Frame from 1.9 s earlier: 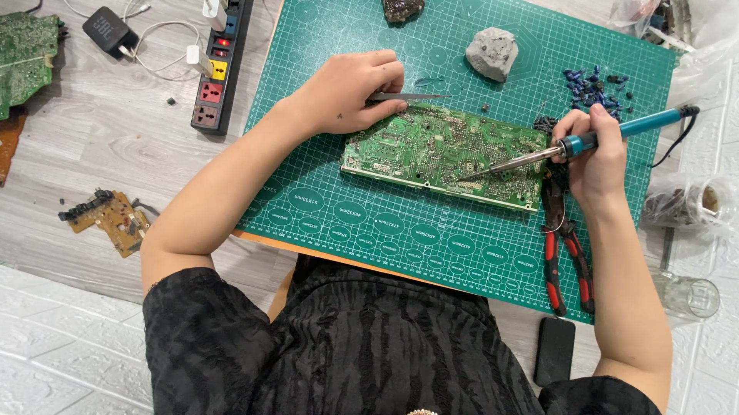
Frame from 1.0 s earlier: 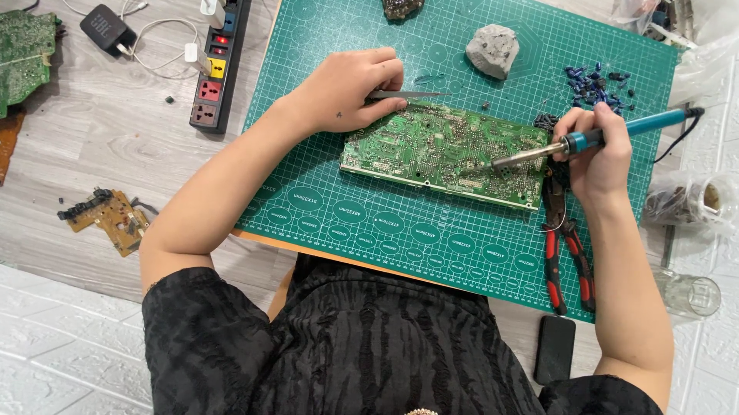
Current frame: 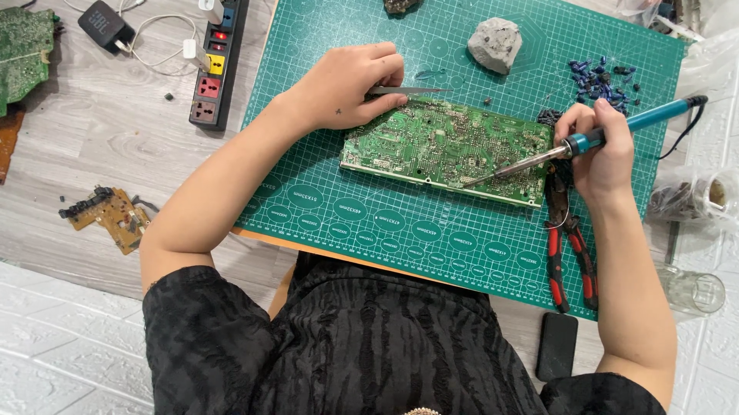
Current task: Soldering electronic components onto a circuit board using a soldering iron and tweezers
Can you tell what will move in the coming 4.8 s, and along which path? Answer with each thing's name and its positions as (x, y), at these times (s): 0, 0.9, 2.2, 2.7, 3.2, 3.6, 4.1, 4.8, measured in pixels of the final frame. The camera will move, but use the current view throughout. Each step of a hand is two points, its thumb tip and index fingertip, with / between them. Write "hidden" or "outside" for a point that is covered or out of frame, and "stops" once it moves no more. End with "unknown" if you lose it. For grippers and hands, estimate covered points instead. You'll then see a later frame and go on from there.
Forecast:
left hand: (402, 94)/(388, 85) (402, 93)/(389, 83) (402, 111)/(390, 98) (411, 108)/(396, 96) (409, 101)/(396, 87) stops
right hand: (602, 103)/(593, 145) (615, 98)/(590, 140) (609, 100)/(580, 150) (620, 101)/(588, 149) (619, 96)/(588, 146) stops

